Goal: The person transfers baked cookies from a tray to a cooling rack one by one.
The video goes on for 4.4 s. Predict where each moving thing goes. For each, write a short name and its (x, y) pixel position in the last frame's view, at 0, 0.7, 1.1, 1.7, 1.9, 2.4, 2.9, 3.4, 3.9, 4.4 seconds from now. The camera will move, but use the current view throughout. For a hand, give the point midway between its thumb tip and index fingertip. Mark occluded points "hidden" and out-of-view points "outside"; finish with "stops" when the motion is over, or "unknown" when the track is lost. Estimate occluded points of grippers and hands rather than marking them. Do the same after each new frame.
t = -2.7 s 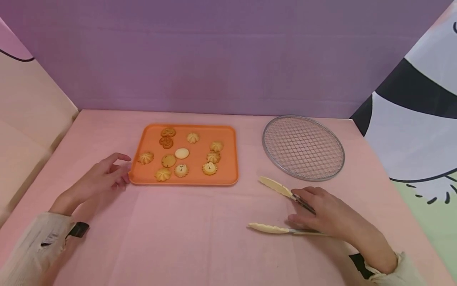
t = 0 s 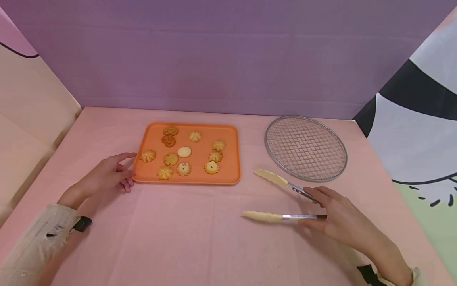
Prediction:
metal tongs with cream tips: (296, 203) (290, 182) (284, 171) (262, 157) (256, 153) (241, 145) (229, 140) (223, 135) stops
right hand: (306, 203) (303, 184) (297, 174) (276, 160) (271, 156) (256, 148) (246, 142) (240, 138) stops

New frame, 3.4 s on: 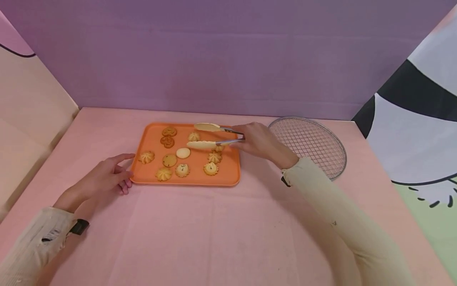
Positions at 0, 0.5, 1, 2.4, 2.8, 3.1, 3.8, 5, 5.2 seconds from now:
metal tongs with cream tips: (223, 136) (222, 136) (221, 137) (242, 134) (256, 136) (266, 136) (290, 135) (313, 138) (314, 138)
golden swirl cookie: (194, 137) (194, 137) (193, 138) (211, 132) (223, 132) (234, 130) (259, 126) (284, 128) (284, 130)
right hand: (239, 139) (238, 138) (238, 140) (259, 138) (272, 141) (283, 141) (306, 141) (327, 145) (327, 146)

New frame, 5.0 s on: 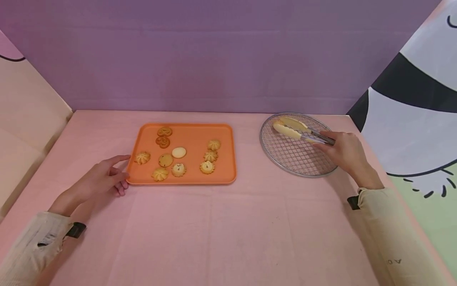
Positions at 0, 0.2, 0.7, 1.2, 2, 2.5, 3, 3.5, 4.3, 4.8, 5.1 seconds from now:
metal tongs with cream tips: (308, 133) (309, 134) (308, 135) (309, 134) (293, 136) (282, 138) (271, 142) (252, 144) (216, 148) (209, 150) (210, 151)
right hand: (322, 140) (323, 141) (322, 142) (323, 141) (307, 142) (297, 144) (286, 146) (268, 147) (232, 149) (228, 151) (227, 153)

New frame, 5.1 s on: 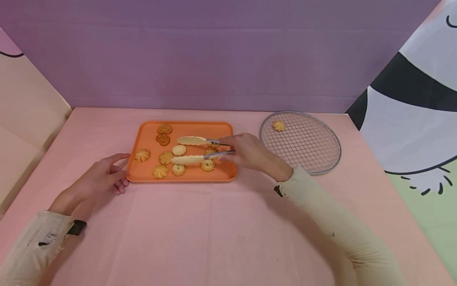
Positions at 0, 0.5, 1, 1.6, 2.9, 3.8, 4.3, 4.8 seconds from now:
metal tongs with cream tips: (210, 149) (211, 149) (208, 148) (208, 149) (246, 142) (284, 138) (303, 137) (318, 135)
pale smooth round cookie: (179, 150) (179, 150) (178, 151) (178, 151) (215, 138) (252, 127) (270, 123) (286, 122)
right hand: (227, 151) (229, 150) (228, 151) (229, 151) (266, 146) (302, 144) (318, 144) (332, 144)

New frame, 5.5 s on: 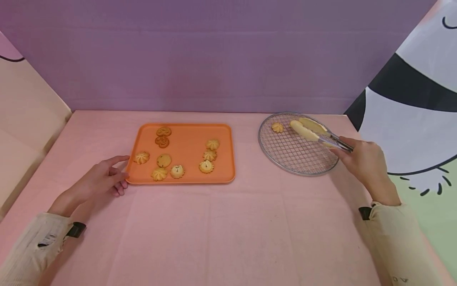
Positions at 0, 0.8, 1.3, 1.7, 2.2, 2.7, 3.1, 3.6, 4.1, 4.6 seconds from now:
metal tongs with cream tips: (325, 137) (322, 139) (323, 139) (323, 137) (315, 135) (305, 137) (288, 145) (270, 149) (254, 141) (247, 140)
right hand: (340, 145) (337, 146) (338, 147) (337, 145) (327, 147) (317, 147) (303, 151) (285, 153) (268, 146) (262, 145)

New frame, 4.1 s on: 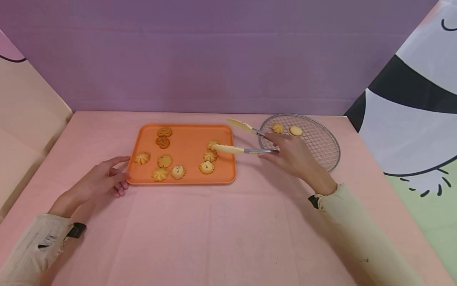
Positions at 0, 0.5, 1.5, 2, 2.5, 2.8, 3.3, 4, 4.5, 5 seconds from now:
metal tongs with cream tips: (254, 142) (247, 141) (242, 144) (241, 146) (243, 143) (248, 142) (257, 142) (281, 145) (305, 143) (319, 137)
golden swirl cookie: (213, 145) (213, 145) (213, 145) (214, 144) (215, 141) (218, 139) (227, 137) (250, 136) (272, 132) (290, 123)
right hand: (269, 147) (263, 146) (259, 148) (259, 150) (261, 148) (264, 147) (274, 147) (299, 152) (321, 151) (333, 143)

